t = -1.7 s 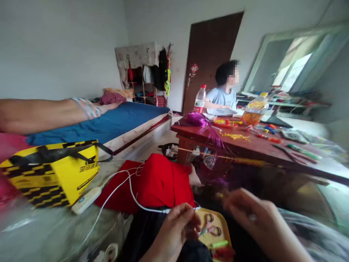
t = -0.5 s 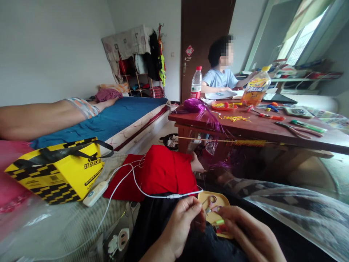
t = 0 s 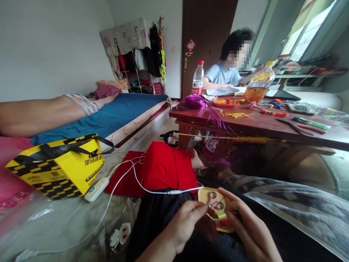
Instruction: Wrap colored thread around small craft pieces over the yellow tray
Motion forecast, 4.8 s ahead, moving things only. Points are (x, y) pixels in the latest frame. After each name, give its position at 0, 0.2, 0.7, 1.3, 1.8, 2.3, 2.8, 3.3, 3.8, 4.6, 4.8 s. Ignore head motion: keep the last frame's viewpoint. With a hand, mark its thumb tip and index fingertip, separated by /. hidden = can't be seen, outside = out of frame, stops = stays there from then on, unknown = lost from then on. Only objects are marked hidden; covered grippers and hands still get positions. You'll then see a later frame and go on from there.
small yellow craft piece with thread: (210, 207) (214, 211) (214, 217) (214, 216) (214, 214) (213, 213) (214, 215) (211, 216) (220, 214) (218, 209) (219, 207)
left hand: (209, 203)/(217, 218) (215, 210)/(215, 222) (214, 214)/(213, 222) (215, 215)/(216, 224) (217, 212)/(213, 223) (216, 213)/(216, 221) (218, 220)/(217, 224) (214, 214)/(212, 218) (221, 229)/(225, 226) (223, 212)/(221, 217) (222, 210)/(224, 220)
right hand: (228, 212)/(223, 217) (228, 211)/(225, 216) (220, 217)/(219, 226) (218, 216)/(214, 222) (217, 216)/(216, 220) (217, 213)/(216, 219) (214, 213)/(212, 219) (219, 228)/(207, 213) (254, 255)/(228, 243) (225, 209)/(222, 215) (223, 207)/(220, 213)

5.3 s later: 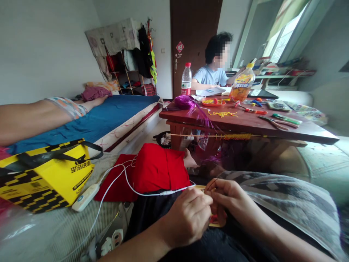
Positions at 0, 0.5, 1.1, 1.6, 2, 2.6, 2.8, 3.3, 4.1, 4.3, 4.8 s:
small yellow craft piece with thread: (209, 194) (210, 199) (209, 195) (211, 192) (212, 201) (209, 192) (211, 203) (212, 193) (210, 194) (209, 195) (212, 208)
left hand: (209, 214)/(214, 220) (213, 201)/(207, 203) (207, 205)/(214, 210) (210, 211)/(216, 213) (216, 200)/(209, 205) (212, 212)/(217, 218) (216, 205)/(213, 211) (210, 214)/(218, 220) (208, 214)/(215, 221) (210, 216)/(216, 222) (219, 213)/(214, 221)
right hand: (203, 188)/(206, 197) (225, 217)/(211, 213) (208, 193)/(211, 201) (208, 189)/(211, 199) (227, 216)/(211, 213) (208, 188)/(209, 199) (221, 212)/(207, 208) (208, 192)/(212, 205) (207, 194)/(211, 207) (209, 190)/(212, 204) (226, 217)/(211, 221)

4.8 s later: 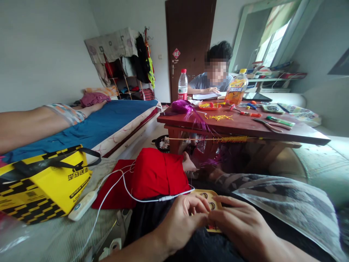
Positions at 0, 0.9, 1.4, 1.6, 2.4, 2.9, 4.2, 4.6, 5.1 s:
small yellow craft piece with thread: (209, 213) (211, 213) (211, 204) (212, 218) (208, 208) (208, 216) (209, 221) (209, 223) (207, 225)
left hand: (217, 218)/(213, 226) (219, 220)/(213, 223) (211, 219)/(213, 230) (214, 222)/(209, 222) (202, 216)/(208, 223) (203, 216)/(211, 223) (206, 223)/(205, 223) (205, 223)/(205, 225) (201, 231)/(203, 233)
right hand: (223, 222)/(209, 227) (230, 230)/(209, 230) (211, 207)/(212, 214) (235, 238)/(209, 236) (209, 219)/(208, 213) (209, 218)/(209, 226) (208, 226)/(213, 237) (209, 224)/(211, 235) (211, 230)/(208, 238)

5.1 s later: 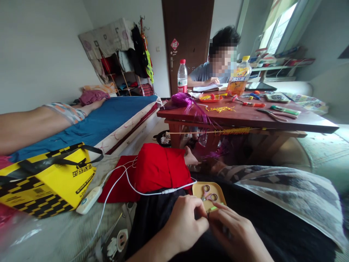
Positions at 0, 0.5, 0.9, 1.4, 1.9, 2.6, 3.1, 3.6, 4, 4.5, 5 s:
small yellow craft piece with thread: (208, 215) (209, 211) (209, 213) (209, 216) (208, 216) (210, 215) (211, 210) (207, 213) (209, 211) (207, 200) (206, 204)
left hand: (203, 221)/(205, 222) (206, 212)/(208, 210) (209, 216)/(206, 216) (208, 228)/(208, 221) (208, 227)/(210, 223) (210, 222)/(208, 219) (210, 213)/(209, 223) (205, 213)/(206, 227) (201, 211)/(204, 212) (213, 206)/(214, 213) (214, 223)/(217, 235)
right hand: (213, 219)/(210, 226) (211, 217)/(210, 223) (220, 213)/(213, 215) (219, 219)/(211, 224) (219, 223)/(209, 228) (217, 221)/(210, 228) (213, 224)/(213, 231) (207, 217)/(204, 224) (211, 206)/(212, 217) (209, 201)/(207, 203) (208, 207)/(204, 209)

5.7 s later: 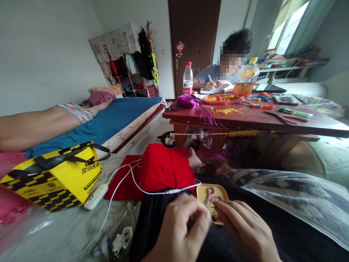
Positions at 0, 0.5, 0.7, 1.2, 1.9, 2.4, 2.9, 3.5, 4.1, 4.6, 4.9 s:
left hand: (212, 212)/(212, 227) (210, 204)/(205, 219) (212, 204)/(206, 218) (209, 203)/(204, 218) (212, 201)/(206, 219) (213, 203)/(213, 216) (214, 204)/(209, 216) (213, 207)/(212, 220) (211, 199)/(210, 213) (212, 202)/(209, 215) (215, 205)/(209, 215)
right hand: (223, 213)/(213, 207) (213, 213)/(210, 213) (219, 218)/(211, 216) (211, 213)/(211, 221) (213, 216)/(215, 221) (214, 217)/(213, 220) (218, 217)/(211, 216) (213, 213)/(216, 220) (211, 211)/(211, 215) (212, 213)/(213, 218) (216, 216)/(214, 219)

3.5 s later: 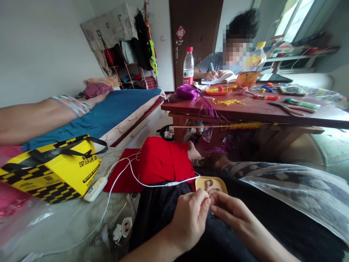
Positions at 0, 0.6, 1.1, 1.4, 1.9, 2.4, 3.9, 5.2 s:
small yellow craft piece with thread: (210, 197) (208, 193) (209, 195) (209, 202) (209, 205) (209, 205) (199, 192) (205, 200)
left hand: (210, 198)/(209, 212) (209, 191)/(207, 205) (210, 194)/(206, 207) (212, 197)/(206, 207) (215, 202)/(203, 206) (207, 203)/(206, 216) (199, 184)/(192, 193) (205, 201)/(207, 207)
right hand: (210, 204)/(213, 212) (208, 203)/(208, 207) (210, 205)/(210, 209) (213, 207)/(211, 211) (218, 213)/(205, 210) (210, 211)/(211, 215) unknown

